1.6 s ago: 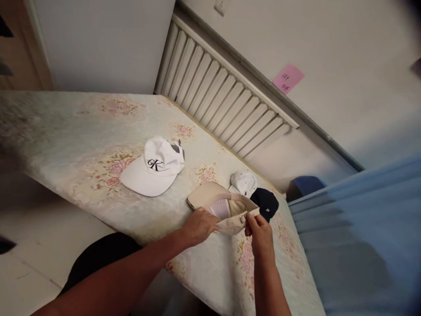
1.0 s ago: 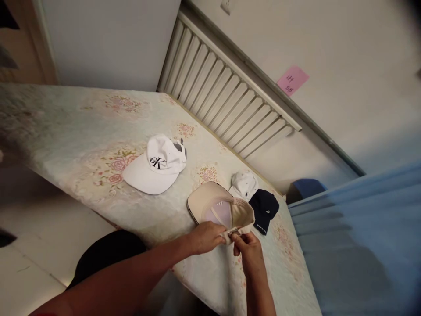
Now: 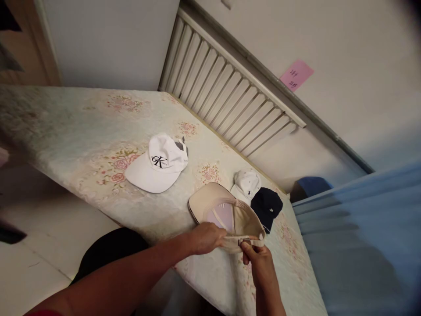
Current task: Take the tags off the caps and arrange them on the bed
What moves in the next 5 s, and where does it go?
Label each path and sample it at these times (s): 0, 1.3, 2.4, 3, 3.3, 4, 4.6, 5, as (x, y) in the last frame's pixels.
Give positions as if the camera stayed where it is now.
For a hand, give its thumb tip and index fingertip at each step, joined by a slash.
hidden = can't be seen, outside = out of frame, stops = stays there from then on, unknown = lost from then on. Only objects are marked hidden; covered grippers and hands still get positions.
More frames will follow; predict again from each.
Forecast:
beige baseball cap: (226, 216) (227, 220) (229, 228) (230, 228) (229, 226) (225, 232) (226, 233) (231, 235)
left hand: (223, 243)/(221, 242) (218, 242)/(213, 247) (222, 276)/(224, 246) (221, 271)/(225, 247) unknown
right hand: (242, 241)/(242, 241) (225, 249)/(217, 237) (255, 259)/(250, 251) (225, 249)/(216, 251) (230, 249)/(224, 253) (239, 252)/(239, 256) (232, 269)/(230, 272) (251, 269)/(250, 274)

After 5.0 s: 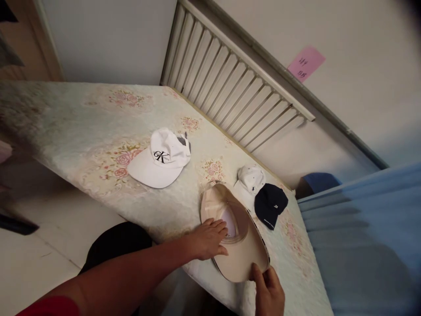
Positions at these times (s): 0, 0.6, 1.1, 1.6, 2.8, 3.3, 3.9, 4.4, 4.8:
beige baseball cap: (234, 231) (234, 232) (229, 233) (231, 234) (256, 249) (250, 250) (246, 249) (242, 249) (241, 251)
left hand: (229, 254)/(230, 232) (231, 245)/(231, 225) (228, 233)/(226, 227) (227, 234)/(229, 223) (225, 213)/(230, 212) (228, 216)/(234, 216) (231, 219)/(234, 220) (229, 238)/(231, 240) (225, 245)/(227, 247)
right hand: (254, 264)/(253, 269) (245, 263)/(244, 263) (242, 263)/(240, 265) (238, 261)/(235, 265) (289, 263)/(284, 258) (283, 259)/(277, 252) (280, 256)/(275, 249) (272, 258)/(268, 255) (270, 262)/(265, 258)

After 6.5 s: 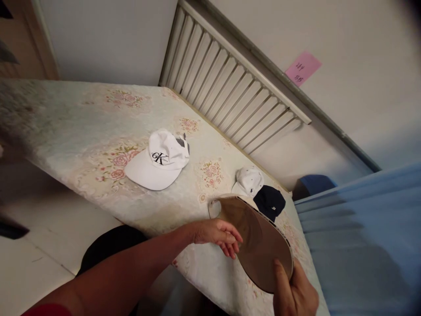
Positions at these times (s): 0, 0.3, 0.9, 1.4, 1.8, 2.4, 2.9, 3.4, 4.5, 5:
beige baseball cap: (254, 240) (250, 238) (252, 224) (248, 227) (246, 234) (236, 233) (233, 234) (233, 235) (233, 237) (232, 239)
left hand: (239, 241)/(242, 244) (236, 225)/(245, 235) (241, 215)/(248, 220) (221, 233)/(239, 224) (229, 213)/(239, 215) (225, 205)/(232, 207) (222, 200)/(231, 200) stops
right hand: (278, 258)/(275, 252) (270, 258)/(267, 245) (259, 268)/(260, 247) (259, 259)/(249, 247) (254, 258)/(250, 249) (244, 258)/(241, 250) (242, 259)/(239, 250) (241, 259)/(240, 250) (241, 259)/(235, 250) (242, 257)/(234, 249)

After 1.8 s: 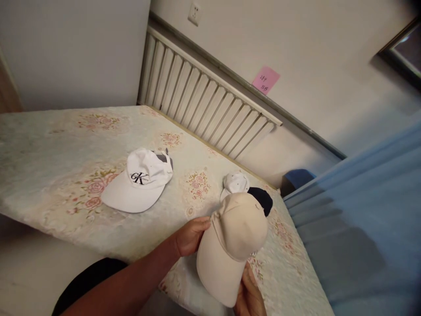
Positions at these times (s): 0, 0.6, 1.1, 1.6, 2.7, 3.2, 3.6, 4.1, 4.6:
beige baseball cap: (234, 242) (226, 244) (223, 245) (223, 246) (223, 248) (223, 251) stops
left hand: (213, 224)/(224, 225) (210, 217)/(218, 217) (207, 212)/(218, 210) (207, 212)/(217, 210) (207, 211)/(217, 209) (207, 213)/(217, 210) (207, 213)/(218, 209) (206, 212)/(218, 211) (206, 212)/(218, 214)
right hand: (245, 267)/(241, 257) (237, 269)/(235, 261) (236, 270)/(233, 260) (235, 270)/(234, 260) (235, 270)/(229, 261) (235, 268)/(228, 260) (235, 269)/(229, 263) (235, 269)/(229, 262) (236, 269)/(227, 260)

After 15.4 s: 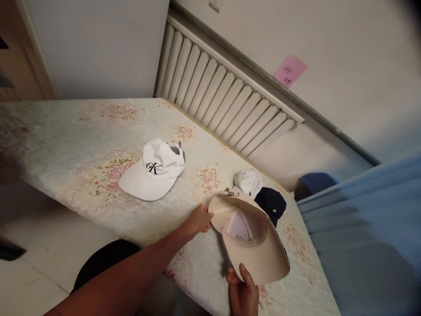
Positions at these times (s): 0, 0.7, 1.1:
left hand: (215, 216)/(210, 213) (213, 223)/(208, 230) (222, 255)/(229, 249)
right hand: (241, 263)/(239, 258) (244, 272)/(253, 256) (250, 269)/(251, 257)

